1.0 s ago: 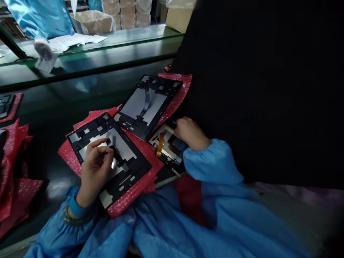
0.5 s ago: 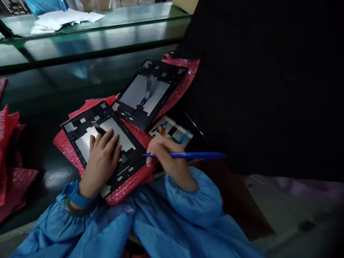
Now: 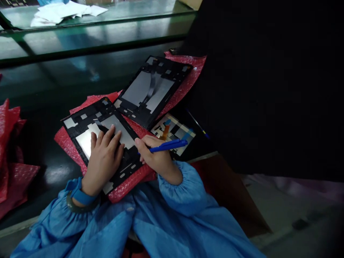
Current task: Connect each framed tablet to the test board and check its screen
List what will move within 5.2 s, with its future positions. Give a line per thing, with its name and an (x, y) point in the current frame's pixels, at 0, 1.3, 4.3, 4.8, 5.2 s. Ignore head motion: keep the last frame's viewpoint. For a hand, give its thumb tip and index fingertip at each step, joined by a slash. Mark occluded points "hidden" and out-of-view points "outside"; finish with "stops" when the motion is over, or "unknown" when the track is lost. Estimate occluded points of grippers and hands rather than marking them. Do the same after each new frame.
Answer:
black framed tablet screen with ribbon cable: (103, 145) (111, 149) (43, 76) stops
black framed tablet screen with ribbon cable: (153, 91) (153, 91) (114, 140) (115, 150) (113, 154)
blue pen: (164, 147) (181, 115) stops
red bubble wrap sheet: (184, 82) (184, 82) (106, 137) (122, 121) (122, 121)
left hand: (122, 144)/(121, 132) (80, 111)/(79, 116) unknown
right hand: (137, 138)/(143, 153) (142, 154)/(141, 141) (130, 120)/(126, 116) (122, 124)/(127, 126) (165, 96)/(172, 82)

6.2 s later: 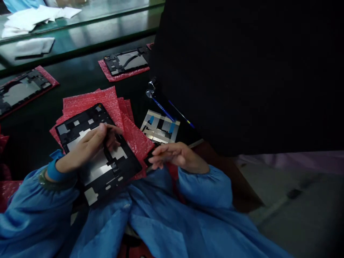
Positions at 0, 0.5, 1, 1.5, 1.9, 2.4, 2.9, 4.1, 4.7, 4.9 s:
black framed tablet screen with ribbon cable: (98, 155) (99, 154) (99, 152) (99, 150) (99, 150) (99, 151) (99, 151) (112, 154) (114, 144) (146, 113)
left hand: (110, 122)/(121, 136) (122, 140)/(121, 147) (128, 147)/(129, 150) (128, 149)/(130, 149) (129, 149)/(129, 150) (129, 150)/(131, 151) (129, 150)/(130, 152) (48, 106)/(77, 119) (48, 109)/(75, 118) (63, 114)/(74, 116)
right hand: (171, 158)/(151, 155) (144, 145)/(141, 146) (136, 146)/(134, 149) (136, 146)/(134, 151) (136, 147)/(134, 152) (134, 149)/(133, 154) (133, 150)/(132, 153) (141, 160)/(125, 158) (145, 153)/(132, 149) (175, 128)/(168, 127)

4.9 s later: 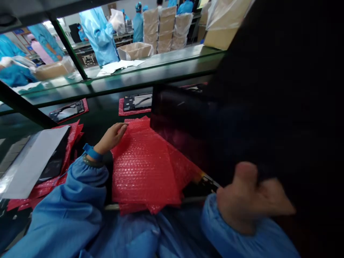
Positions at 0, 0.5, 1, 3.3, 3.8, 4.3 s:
black framed tablet screen with ribbon cable: (202, 140) (176, 131) (147, 138) (149, 127) (154, 128) (154, 130)
clear protective film: hidden (176, 131) (147, 138) (149, 127) (154, 128) (154, 130)
left hand: (130, 125)/(130, 127) (175, 165)/(175, 149) (124, 154)/(128, 140) (121, 145)/(142, 154) (123, 146)/(145, 150) (124, 146)/(144, 157)
right hand: (235, 162)/(227, 158) (190, 161)/(179, 161) (202, 163)/(197, 157) (160, 158)/(154, 146) (161, 168)/(155, 149) (160, 154)/(156, 135)

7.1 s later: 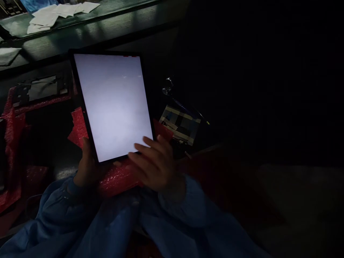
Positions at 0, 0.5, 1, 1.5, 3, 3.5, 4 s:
black framed tablet screen with ribbon cable: hidden (115, 109) (113, 111) (117, 108) (118, 104) stops
clear protective film: hidden (115, 109) (111, 113) (158, 82) hidden hidden hidden
right hand: (128, 164)/(130, 155) (104, 168)/(103, 168) (117, 156)/(115, 158) (213, 115)/(204, 121) (153, 160)/(150, 135) (147, 137)/(145, 118) (130, 161)/(124, 145)

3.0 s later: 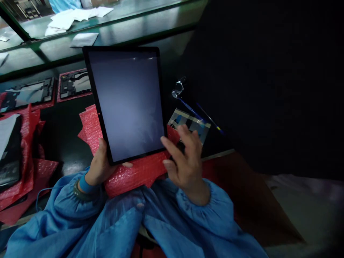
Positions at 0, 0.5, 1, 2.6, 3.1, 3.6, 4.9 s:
black framed tablet screen with ribbon cable: (128, 105) (130, 106) (131, 105) (128, 105) (125, 100) (126, 101) (127, 118)
left hand: (102, 136)/(116, 132) (103, 136)/(116, 133) (104, 135)/(119, 132) (112, 142)/(114, 135) (102, 141)/(108, 131) (96, 138)/(117, 135) (98, 149)/(107, 150)
right hand: (162, 161)/(161, 136) (156, 138)/(155, 120) (138, 161)/(133, 145) (173, 145)/(165, 131) (170, 135)/(165, 131) (177, 136)/(169, 130) (167, 139)/(160, 137)

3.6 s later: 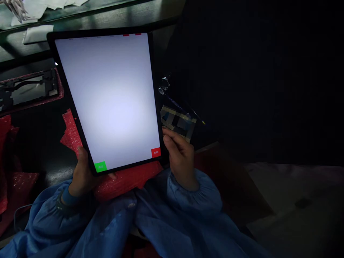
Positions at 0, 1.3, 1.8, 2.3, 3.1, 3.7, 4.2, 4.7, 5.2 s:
black framed tablet screen with ribbon cable: (109, 102) (112, 120) (111, 124) (115, 124) (121, 125) (121, 123) (116, 110) (114, 118) (125, 108)
left hand: (79, 144)/(104, 138) (82, 156)/(93, 156) (86, 152)/(96, 148) (87, 153)/(98, 147) unknown
right hand: (164, 135)/(156, 130) (155, 140)/(148, 137) (154, 138)/(147, 138) (153, 140)/(147, 138) (157, 140)/(151, 139) (162, 142)/(157, 138) (157, 148)/(152, 144) (156, 149)/(150, 145) (163, 144)/(160, 136)

